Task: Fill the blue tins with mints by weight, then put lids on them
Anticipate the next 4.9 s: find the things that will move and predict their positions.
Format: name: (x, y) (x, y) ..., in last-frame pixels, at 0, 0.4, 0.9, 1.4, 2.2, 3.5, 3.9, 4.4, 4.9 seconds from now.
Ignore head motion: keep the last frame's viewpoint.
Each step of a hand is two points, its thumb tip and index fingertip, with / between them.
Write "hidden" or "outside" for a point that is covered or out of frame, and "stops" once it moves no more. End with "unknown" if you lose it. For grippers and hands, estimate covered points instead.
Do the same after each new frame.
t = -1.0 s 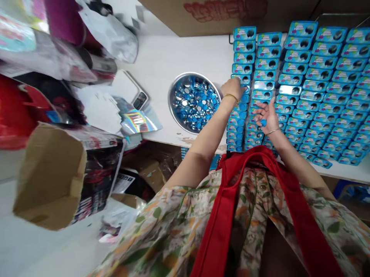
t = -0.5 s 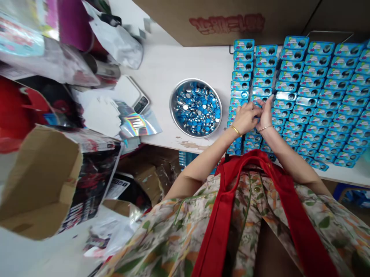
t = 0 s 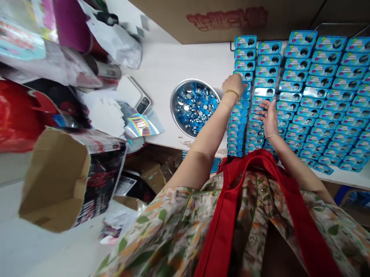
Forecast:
handful of blue and silver caps: hidden hidden hidden (201, 102) (254, 131) (263, 101) (263, 99) (261, 99) (262, 95)
left hand: (245, 86)/(240, 83) (248, 83)/(242, 82) (199, 136)/(200, 136) (196, 125)/(197, 124) (237, 99)/(236, 100) (248, 70)/(248, 72) (249, 71)/(241, 68) (257, 73)/(256, 74) (248, 63)/(240, 57)
right hand: (273, 100)/(260, 101) (245, 106)/(249, 108) (191, 117)/(186, 103) (193, 101)/(198, 99) (255, 117)/(253, 123) (271, 75)/(258, 94) (275, 73)/(258, 92) (272, 71)/(256, 91) (274, 68)/(256, 83)

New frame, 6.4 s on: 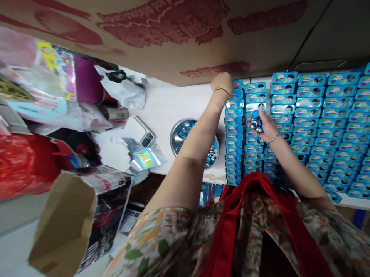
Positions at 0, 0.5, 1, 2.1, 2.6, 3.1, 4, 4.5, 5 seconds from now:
handful of blue and silver caps: (256, 123) (266, 124) (270, 128) (274, 128) (272, 130) (274, 130) (269, 135) (271, 137) (271, 145)
left hand: (239, 86)/(231, 86) (257, 91)/(256, 91) (258, 90)/(257, 85) (263, 96)/(257, 94) (262, 113)/(262, 114) (262, 107)/(261, 85) (260, 116)/(261, 116) (260, 112)/(253, 111) (256, 123)/(256, 124)
right hand: (261, 101)/(254, 117) (264, 112)/(260, 114) (270, 116)/(268, 109) (274, 112)/(272, 119) (271, 114)/(271, 121) (275, 116)/(272, 122) (272, 120)/(267, 125) (276, 121)/(270, 129) (272, 131)/(268, 136)

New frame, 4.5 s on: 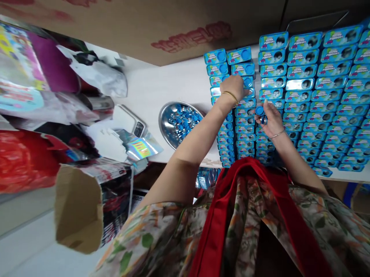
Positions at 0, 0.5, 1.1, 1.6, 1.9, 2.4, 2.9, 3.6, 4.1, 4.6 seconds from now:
handful of blue and silver caps: (261, 115) (262, 124) (262, 125) (262, 130) (261, 133) (261, 139) (261, 141) (264, 141) (264, 152) (264, 151)
left hand: (251, 90)/(243, 89) (246, 102)/(246, 103) (256, 108)/(253, 107) (246, 109)/(247, 108) (250, 109)/(247, 107) (257, 129)/(258, 130) (254, 132)/(255, 133) (251, 116)/(245, 116) (247, 128)/(246, 129) (251, 121)/(245, 121)
right hand: (266, 96)/(261, 107) (261, 108)/(258, 115) (268, 110)/(260, 113) (264, 116)/(258, 119) (262, 116)/(258, 121) (259, 122)/(258, 128) (262, 122)/(256, 128) (262, 134)/(262, 128) (260, 143)/(258, 138) (265, 137)/(257, 128)

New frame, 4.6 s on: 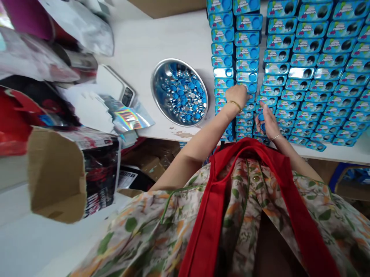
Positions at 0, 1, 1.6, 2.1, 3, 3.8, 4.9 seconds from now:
left hand: (251, 95)/(245, 95) (252, 103)/(247, 103) (247, 113)/(246, 113) unknown
right hand: (265, 105)/(257, 102) (276, 105)/(258, 110) (278, 112)/(262, 107) (277, 111)/(260, 103) (271, 124)/(264, 120) (198, 98)/(196, 95) (226, 99)/(225, 102)

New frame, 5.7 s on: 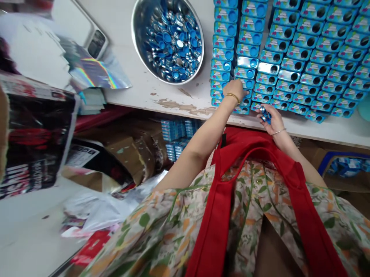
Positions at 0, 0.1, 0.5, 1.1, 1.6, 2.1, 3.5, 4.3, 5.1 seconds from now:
handful of blue and silver caps: (265, 115) (264, 115) (257, 121) (259, 122) (259, 116) (261, 124) (268, 127) (269, 124) (276, 110)
left hand: (247, 93)/(240, 90) (248, 93)/(241, 92) (253, 119)/(253, 119) (244, 101)/(239, 101) (256, 114)/(253, 113) (243, 110)/(241, 110) (258, 110)/(260, 108) (266, 120)/(267, 120) unknown
right hand: (264, 105)/(262, 107) (263, 104)/(262, 106) (255, 112)/(256, 114) (254, 112)/(258, 115) (257, 106)/(259, 110) (261, 110)/(255, 118) (268, 113)/(266, 119) (266, 108)/(267, 116) (278, 95)/(272, 98)

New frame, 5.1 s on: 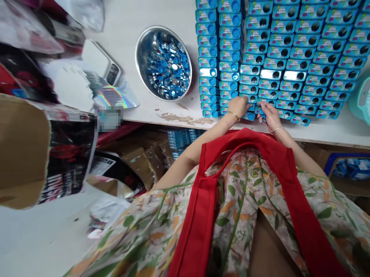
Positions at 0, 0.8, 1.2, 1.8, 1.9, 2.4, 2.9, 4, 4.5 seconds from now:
handful of blue and silver caps: (262, 115) (263, 115) (257, 111) (262, 110) (261, 108) (261, 103) (262, 102) (263, 92) (266, 84)
right hand: (260, 102)/(258, 104) (261, 102)/(259, 105) (255, 96)/(257, 100) (262, 94)/(262, 97) (260, 92)/(262, 95) (264, 85)/(260, 93) (268, 81)/(260, 86) (268, 73)/(260, 86) (274, 64)/(264, 76)

